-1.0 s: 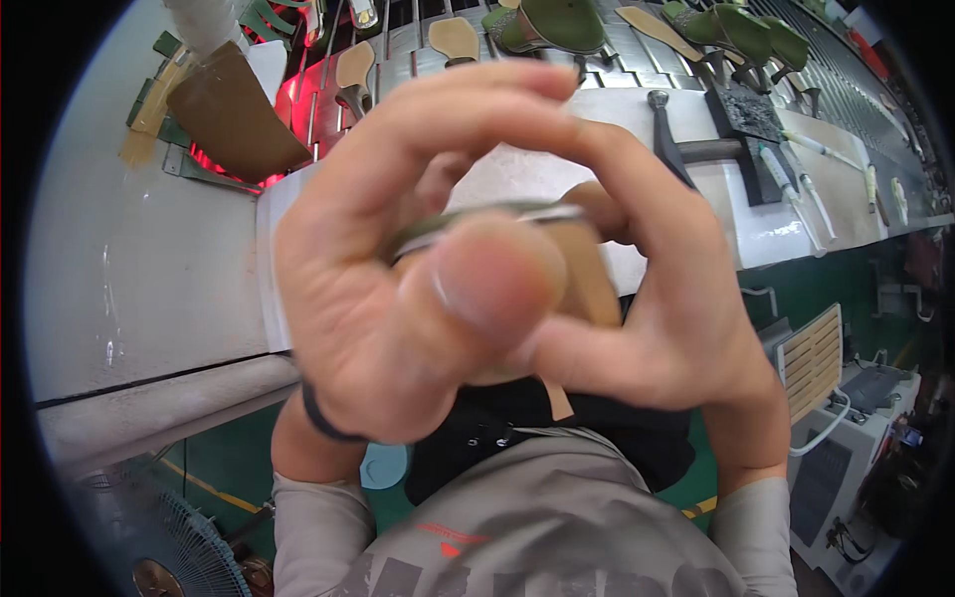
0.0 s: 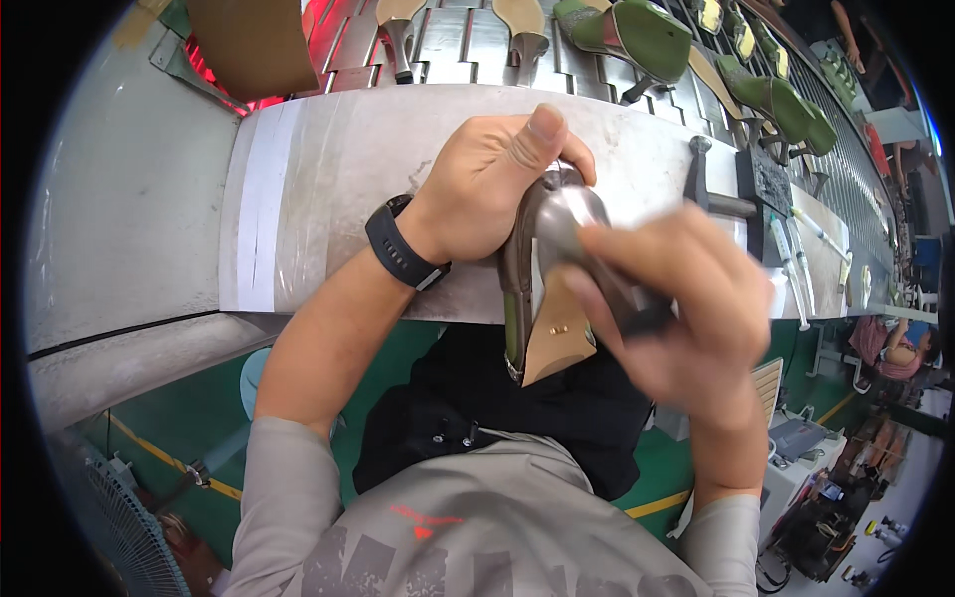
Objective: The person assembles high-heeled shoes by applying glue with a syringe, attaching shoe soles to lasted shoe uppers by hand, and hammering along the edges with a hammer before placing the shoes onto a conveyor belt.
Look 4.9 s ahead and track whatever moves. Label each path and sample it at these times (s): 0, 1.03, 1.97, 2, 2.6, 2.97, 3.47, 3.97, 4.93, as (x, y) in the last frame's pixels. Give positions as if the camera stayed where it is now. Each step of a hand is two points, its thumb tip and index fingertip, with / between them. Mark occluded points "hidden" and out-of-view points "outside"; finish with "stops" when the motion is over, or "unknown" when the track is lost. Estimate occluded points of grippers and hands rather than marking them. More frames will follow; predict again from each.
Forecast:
green lasted high-heeled shoe with tan sole and metallic heel: (549, 276) (538, 240) (545, 231) (549, 234) (557, 231) (560, 236) (562, 235) (566, 235) (532, 223)
left hand: (551, 99)/(584, 181) (499, 102)/(560, 195) (571, 108)/(570, 133) (575, 109)/(573, 132) (576, 94)/(586, 135) (585, 90)/(588, 133) (588, 87)/(592, 130) (595, 94)/(594, 132) (498, 248)/(469, 157)
right hand: (585, 279)/(599, 236) (561, 283)/(566, 240) (543, 177)/(572, 138) (550, 178)/(580, 141) (545, 195)/(569, 199) (543, 196)/(560, 195) (559, 209)/(565, 212) (553, 238)/(563, 196) (571, 249)/(597, 175)

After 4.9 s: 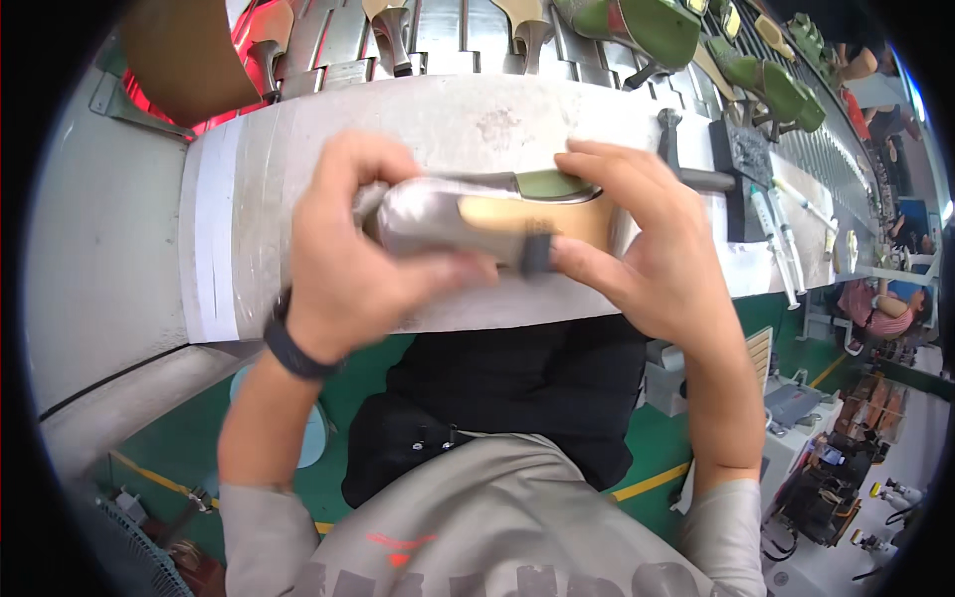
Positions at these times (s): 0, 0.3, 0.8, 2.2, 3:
green lasted high-heeled shoe with tan sole and metallic heel: (500, 216) (507, 254) (500, 258) (516, 242) (530, 237)
left hand: (466, 247)/(425, 152) (479, 308)/(494, 209) (502, 321)/(485, 224) (518, 311)/(504, 226) (523, 327)/(510, 240)
right hand: (545, 241)/(568, 158) (516, 288)/(538, 175) (500, 289)/(529, 184) (542, 263)/(532, 175) (541, 288)/(535, 193)

